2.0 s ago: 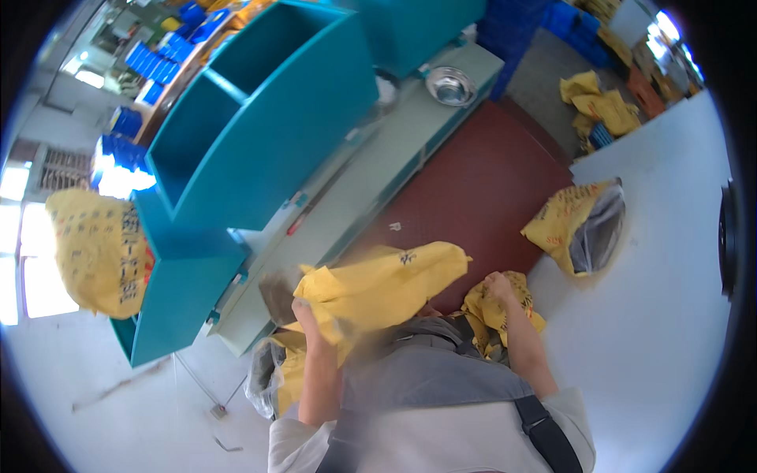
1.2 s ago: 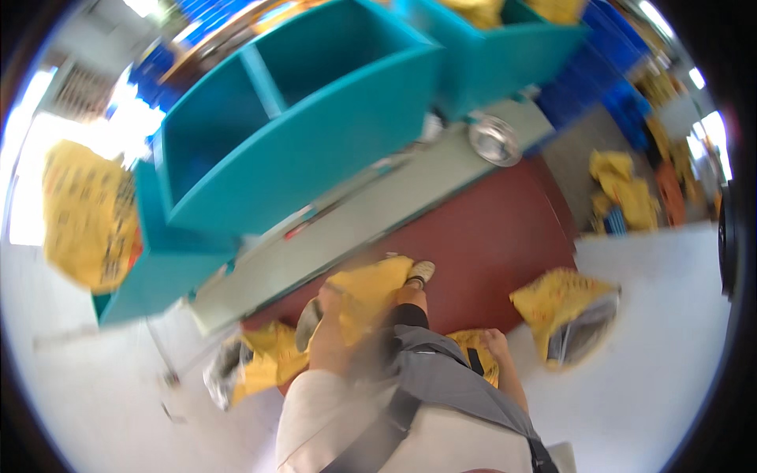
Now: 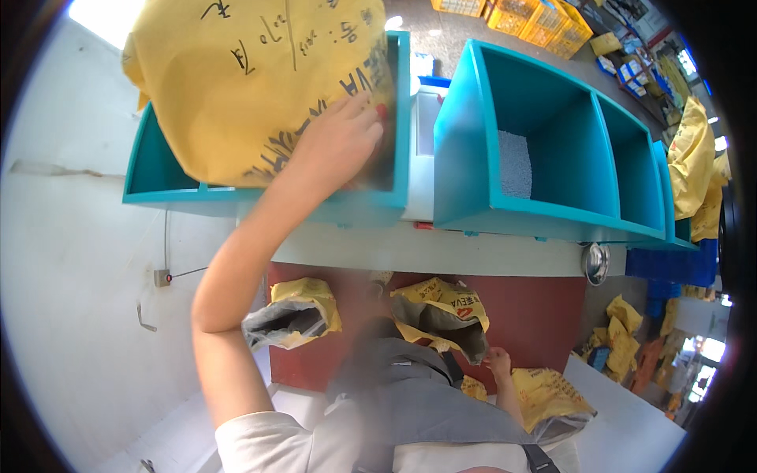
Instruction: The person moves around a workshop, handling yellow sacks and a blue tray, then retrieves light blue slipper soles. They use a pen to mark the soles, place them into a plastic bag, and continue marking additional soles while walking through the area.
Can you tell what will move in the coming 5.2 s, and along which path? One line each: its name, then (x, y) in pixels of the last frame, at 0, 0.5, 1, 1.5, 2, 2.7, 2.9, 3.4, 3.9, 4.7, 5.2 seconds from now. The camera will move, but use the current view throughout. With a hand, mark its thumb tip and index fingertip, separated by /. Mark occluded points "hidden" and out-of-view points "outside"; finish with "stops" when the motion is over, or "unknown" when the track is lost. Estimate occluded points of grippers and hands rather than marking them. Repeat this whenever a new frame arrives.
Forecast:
limp open yellow sack: (440, 313) (439, 317) (440, 317) (440, 317) (456, 323) (488, 312) hidden hidden hidden hidden hidden
bulky yellow sack with handwriting: (260, 83) (226, 96) (237, 94) (372, 67) (372, 67) hidden hidden hidden hidden hidden hidden
left hand: (365, 142)/(373, 126) (278, 166)/(274, 146) (276, 150)/(274, 148) (439, 291)/(444, 284) (441, 342)/(439, 327) (520, 304)/(514, 304) (600, 312)/(596, 310) (619, 309)/(617, 307) (613, 293)/(609, 292) (639, 251)/(637, 249) (628, 230)/(627, 232)
right hand: (490, 353)/(488, 352) (454, 344)/(453, 344) (453, 358)/(451, 358) (453, 378)/(452, 375) (443, 458)/(443, 457) (558, 403)/(554, 402) (578, 398)/(574, 396) (621, 375)/(618, 375) (598, 356)/(596, 355) (637, 288)/(636, 290) (651, 215)/(650, 217)

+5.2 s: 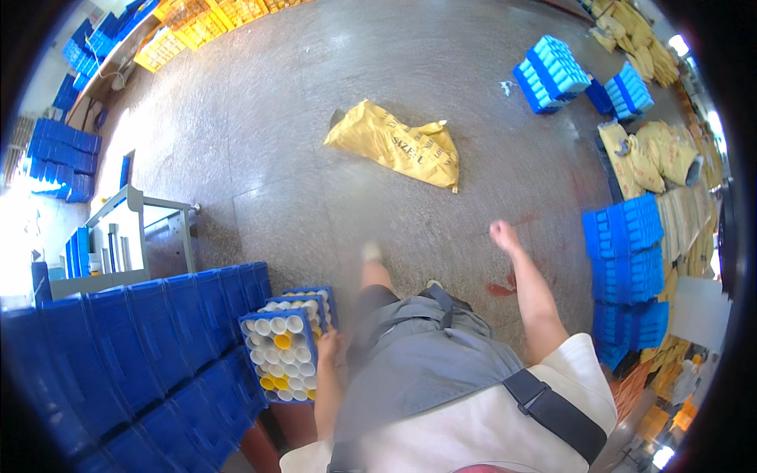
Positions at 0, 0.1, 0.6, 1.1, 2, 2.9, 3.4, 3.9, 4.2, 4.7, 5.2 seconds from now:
blue tray for pale granules: hidden hidden hidden hidden (65, 225) (63, 243) (61, 230) (53, 209) (55, 199) (55, 181) (55, 172)
empty blue tray: hidden hidden hidden hidden (71, 262) (71, 262) (71, 262) (65, 252) (47, 222) (47, 202) (69, 249)
left hand: (336, 329)/(339, 334) (333, 336)/(332, 340) (257, 187)/(261, 192) (252, 206)/(256, 209) (127, 159)/(131, 160) (82, 236)/(89, 236) (81, 216)/(83, 216) (77, 189)/(79, 190) (80, 187)/(82, 188) (78, 176)/(79, 178) (81, 158)/(82, 158)
right hand: (490, 229)/(492, 231) (466, 172)/(467, 173) (418, 157)/(424, 164) (328, 82)/(331, 86) (182, 82)/(184, 82) (100, 156)/(102, 155) (75, 227)/(79, 227) (62, 243)/(63, 243) (44, 211)/(44, 211) (44, 191)/(44, 188) (68, 233)/(68, 235)

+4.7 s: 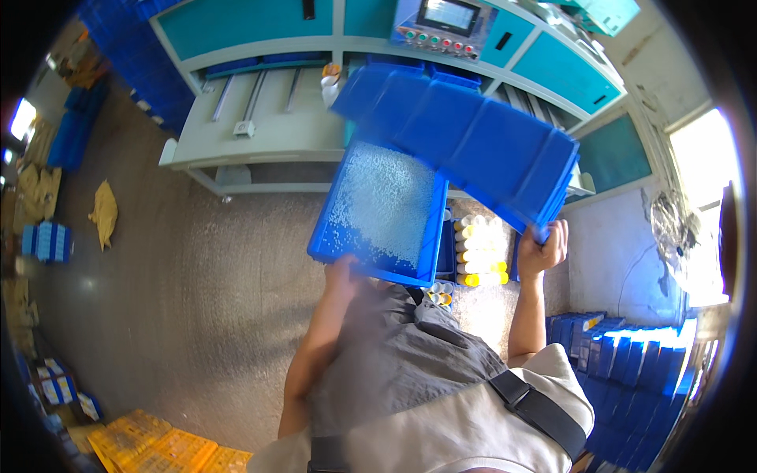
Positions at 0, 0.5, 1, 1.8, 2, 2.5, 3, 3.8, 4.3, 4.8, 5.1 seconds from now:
blue tray for pale granules: (382, 210) (307, 214) (203, 267) (79, 189) (67, 176) (87, 172) (100, 180) (95, 145) (89, 153) (82, 153) (71, 160)
empty blue tray: (461, 144) (479, 131) (452, 110) hidden hidden hidden hidden hidden hidden hidden hidden
yellow sack marked SIZE L: (104, 213) (104, 213) (104, 213) (104, 213) (104, 213) (104, 213) (105, 215) (84, 179) (96, 184) (89, 183) (85, 191)
left hand: (353, 256)/(351, 253) (320, 301)/(317, 301) (259, 329)/(264, 330) (119, 231)/(122, 230) (97, 212)/(104, 215) (100, 248)/(103, 252) (99, 235)/(104, 235) (83, 161)/(84, 162) (95, 185)/(96, 189) (89, 182)/(91, 184) (84, 185)/(87, 187)
right hand: (541, 215)/(544, 232) (501, 173)/(504, 172) (454, 163)/(455, 159) (132, 180)/(140, 185) (116, 170)/(120, 172) (101, 162)/(103, 163) (87, 172)/(95, 173) (94, 140)/(105, 140) (94, 145)/(105, 145) (93, 146)/(102, 137) (85, 158)/(89, 148)

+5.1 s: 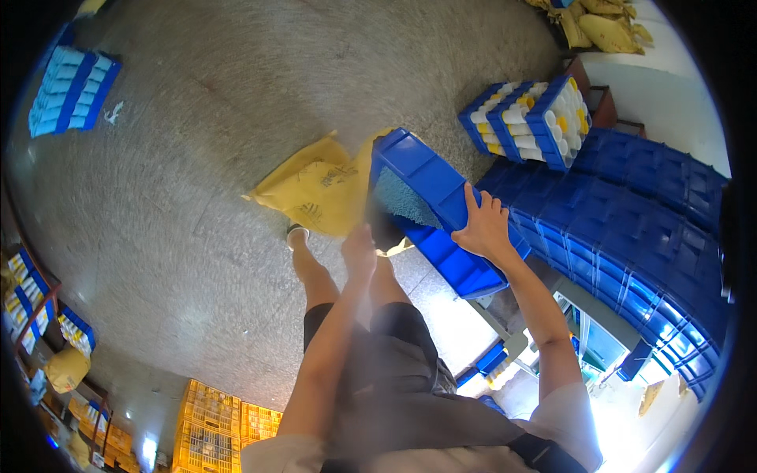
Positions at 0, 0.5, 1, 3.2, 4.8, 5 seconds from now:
blue tray for pale granules: (440, 213) (397, 205) (414, 213) outside hidden hidden
yellow sack marked SIZE L: (317, 189) (296, 188) (302, 183) hidden (380, 227) (380, 227)
left hand: (364, 228)/(367, 234) (320, 216)/(323, 226) (319, 215)/(320, 223) (437, 409)/(439, 407) outside outside
right hand: (461, 236)/(473, 186) (402, 236)/(425, 176) (416, 253)/(442, 202) outside outside outside

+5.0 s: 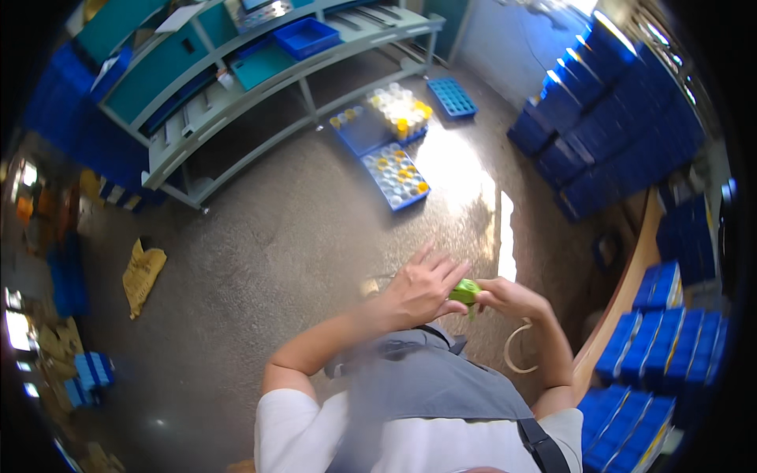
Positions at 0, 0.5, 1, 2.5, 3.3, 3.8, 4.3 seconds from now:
green air blow gun with hose: (465, 292) (348, 155) (307, 78) outside outside outside outside
left hand: (456, 305)/(455, 266) (231, 120)/(223, 109) (179, 1)/outside (233, 23)/(240, 21) outside stops
right hand: (481, 295)/(477, 294) (352, 173)/(352, 165) (304, 77)/(311, 78) outside outside outside outside

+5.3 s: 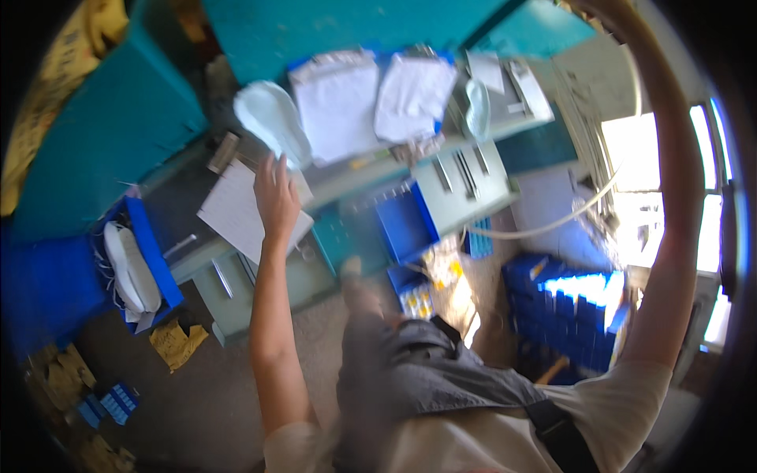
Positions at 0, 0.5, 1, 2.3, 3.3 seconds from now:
green air blow gun with hose: hidden hidden hidden (414, 278) (435, 290)
teal machine door with control panel: (375, 193) (375, 193) (375, 193) (372, 180) (379, 249)
left hand: (292, 179)/(283, 153) (322, 277)/(312, 268) (394, 298)/(396, 297) (426, 194)/(423, 178) (440, 269)/(435, 253)
right hand: outside (654, 354)/(660, 352) (540, 351)/(547, 353) (406, 282)/(406, 278) (432, 299)/(430, 291)

